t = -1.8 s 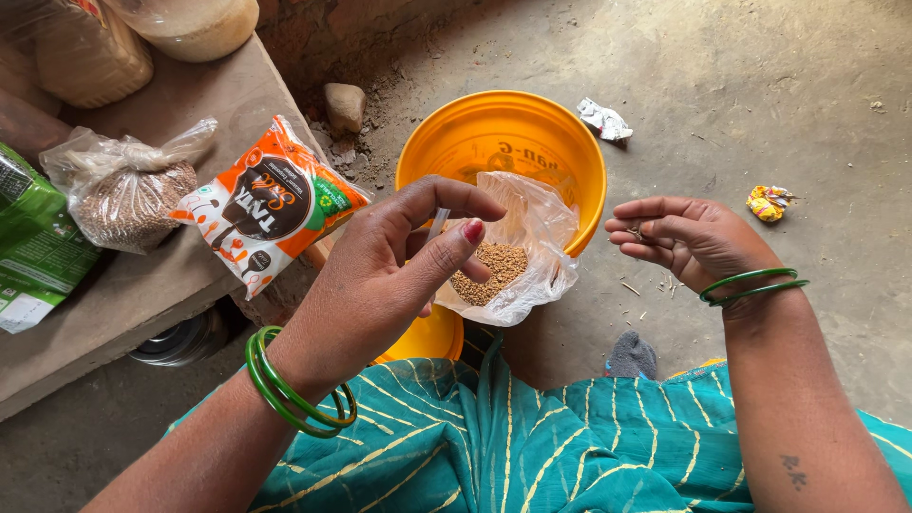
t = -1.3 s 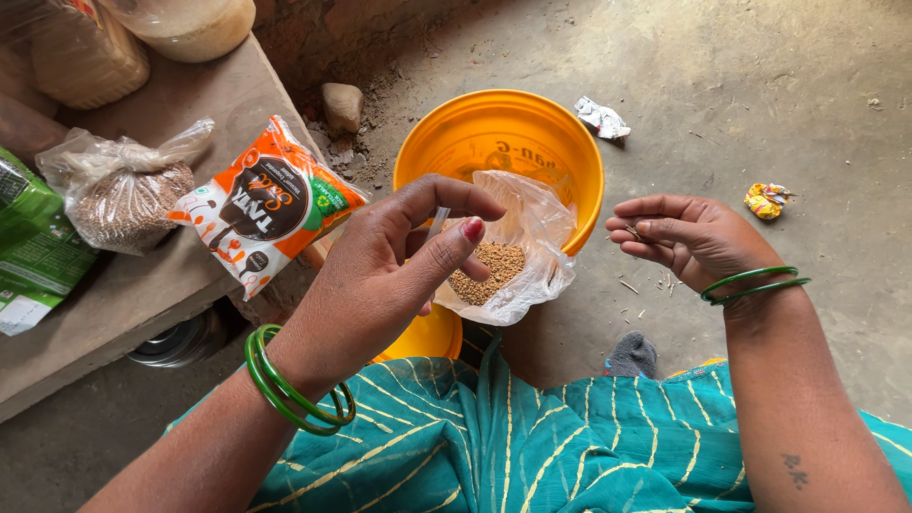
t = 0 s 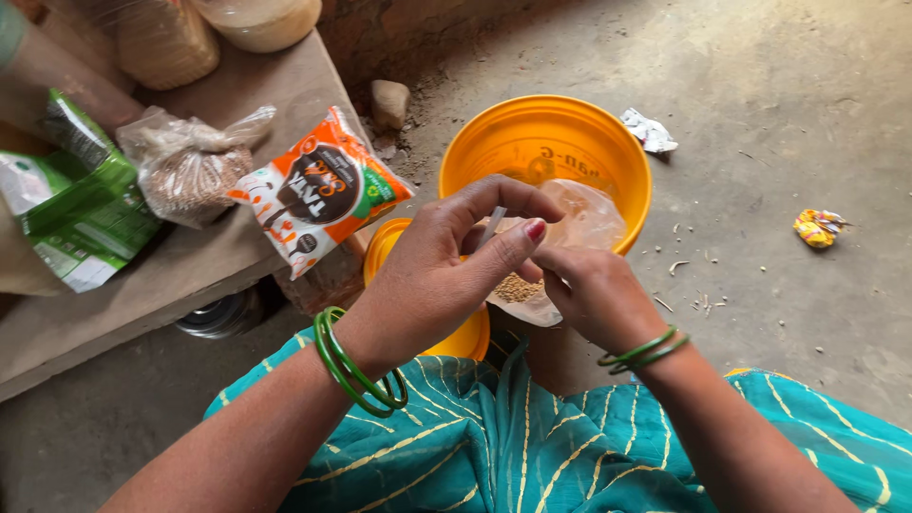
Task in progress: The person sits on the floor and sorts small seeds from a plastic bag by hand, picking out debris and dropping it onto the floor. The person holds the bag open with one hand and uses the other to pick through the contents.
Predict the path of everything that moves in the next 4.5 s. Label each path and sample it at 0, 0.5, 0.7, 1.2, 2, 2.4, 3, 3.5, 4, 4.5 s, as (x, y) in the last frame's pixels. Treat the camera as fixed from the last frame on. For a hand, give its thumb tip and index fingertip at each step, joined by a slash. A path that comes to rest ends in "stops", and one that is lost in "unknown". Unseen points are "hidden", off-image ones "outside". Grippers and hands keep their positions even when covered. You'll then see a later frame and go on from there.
right hand: (543, 272)/(529, 255) (525, 266)/(516, 243) (525, 269)/(523, 244) (712, 235)/(724, 222) (535, 265)/(532, 251) (540, 258)/(542, 249) (564, 258)/(542, 249) (551, 259)/(538, 249) (540, 266)/(539, 251) (592, 255)/(579, 227)

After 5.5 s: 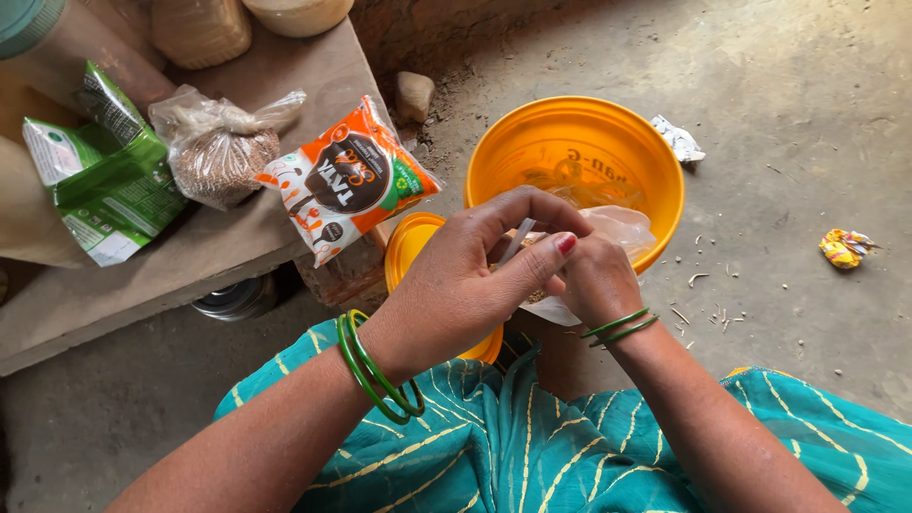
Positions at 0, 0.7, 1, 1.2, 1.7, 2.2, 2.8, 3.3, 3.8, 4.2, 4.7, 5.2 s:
right hand: (541, 275)/(538, 252) (549, 268)/(555, 255) (609, 264)/(597, 250) (711, 226)/(705, 213) (563, 284)/(553, 265) (554, 290)/(546, 266) (652, 241)/(656, 229) (584, 275)/(581, 264) (581, 272)/(577, 265) (584, 264)/(584, 258) (554, 266)/(552, 255) (518, 277)/(508, 255)

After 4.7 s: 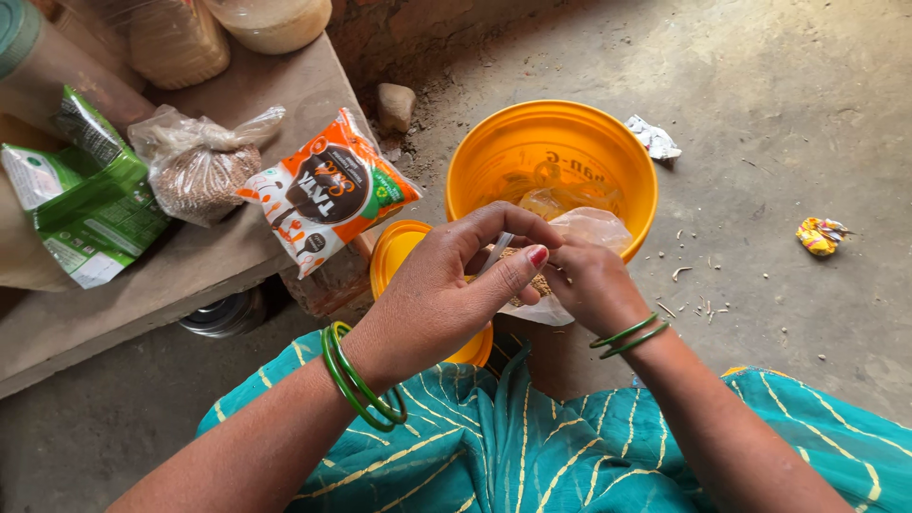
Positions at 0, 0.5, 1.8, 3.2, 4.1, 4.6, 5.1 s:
left hand: (537, 259)/(553, 247) (534, 260)/(551, 245) (534, 258)/(550, 245) (526, 256)/(542, 245) (536, 258)/(551, 249) (539, 265)/(554, 254) (553, 269)/(569, 260)
right hand: (538, 268)/(536, 258) (504, 281)/(493, 260) (544, 274)/(530, 264) (581, 275)/(606, 241) (605, 249)/(600, 232) (612, 255)/(599, 240) (558, 264)/(544, 245)

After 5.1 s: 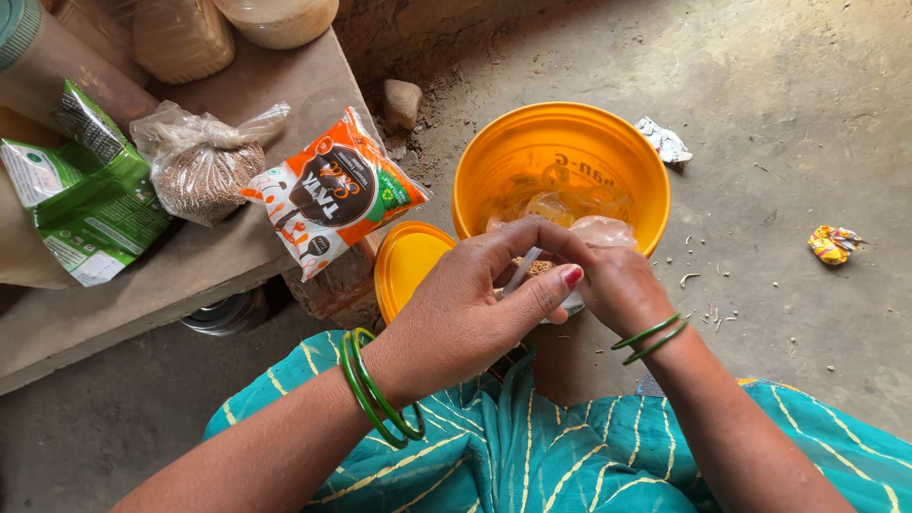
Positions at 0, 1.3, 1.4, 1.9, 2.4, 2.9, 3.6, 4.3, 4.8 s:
clear plastic bag of small seeds: (567, 262) (563, 270) (564, 270) (568, 271) (566, 276) (581, 277) (561, 270) (568, 260) (563, 262)
left hand: (571, 279)/(586, 270) (557, 273)/(574, 262) (557, 277)/(574, 267) (554, 275)/(569, 261) (551, 262)/(569, 249) (555, 262)/(570, 250) (561, 286)/(563, 237) (571, 285)/(574, 242) (574, 290)/(579, 245)
right hand: (567, 270)/(553, 249) (564, 264)/(548, 253) (556, 264)/(543, 249) (532, 278)/(533, 247) (553, 281)/(550, 257) (680, 224)/(701, 185) (615, 284)/(625, 258) (610, 263)/(606, 252) (579, 255)/(582, 233)

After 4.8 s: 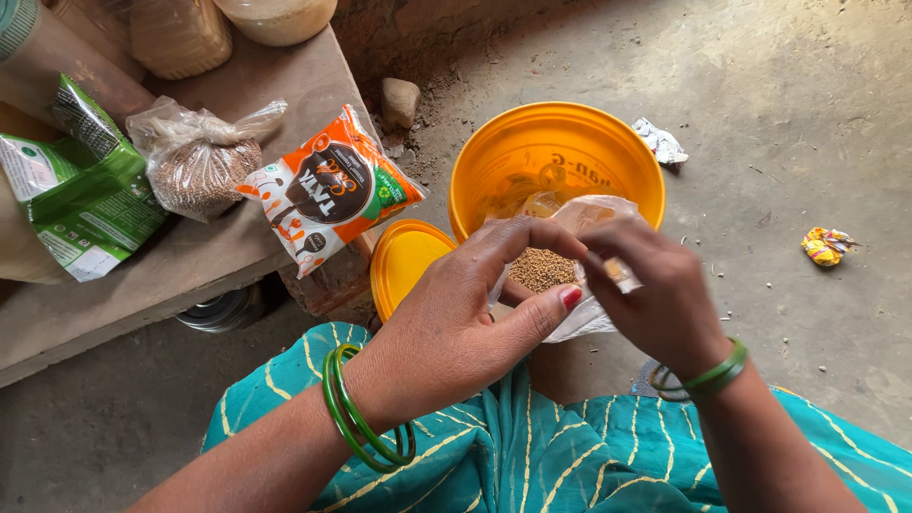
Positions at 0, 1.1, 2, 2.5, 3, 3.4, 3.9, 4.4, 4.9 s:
clear plastic bag of small seeds: (561, 269) (575, 260) (578, 278) (582, 270) (582, 270) (579, 274) (590, 263) stops
right hand: (578, 260)/(581, 238) (519, 322)/(493, 281) (670, 262)/(674, 250) (503, 318)/(492, 272) (521, 297)/(532, 270) (669, 256)/(677, 243) (529, 304)/(531, 297) (519, 322)/(505, 300) (519, 327)/(502, 299)

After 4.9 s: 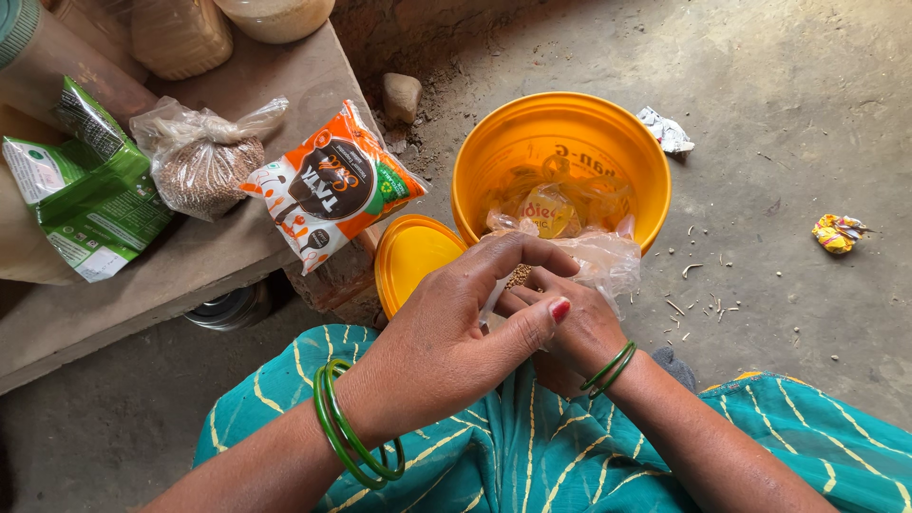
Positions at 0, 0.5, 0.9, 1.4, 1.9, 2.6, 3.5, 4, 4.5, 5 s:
clear plastic bag of small seeds: (577, 271) (576, 276) (558, 284) (557, 284) (562, 285) (550, 291) (552, 271) (552, 280) (555, 276) (551, 283)
left hand: (559, 315)/(564, 271) (555, 312)/(563, 276) (551, 297)/(556, 262) (545, 292)/(550, 259) (550, 291)/(558, 259) (544, 286)/(551, 258) (537, 285)/(542, 254) (539, 290)/(546, 262) stops
right hand: (517, 327)/(500, 299) (524, 314)/(524, 293) (556, 276)/(541, 273) (556, 275)/(535, 277) (551, 299)/(540, 278) (562, 303)/(595, 222) (597, 260)/(600, 234) (547, 285)/(546, 260) (538, 292)/(539, 281) (565, 274)/(563, 260)

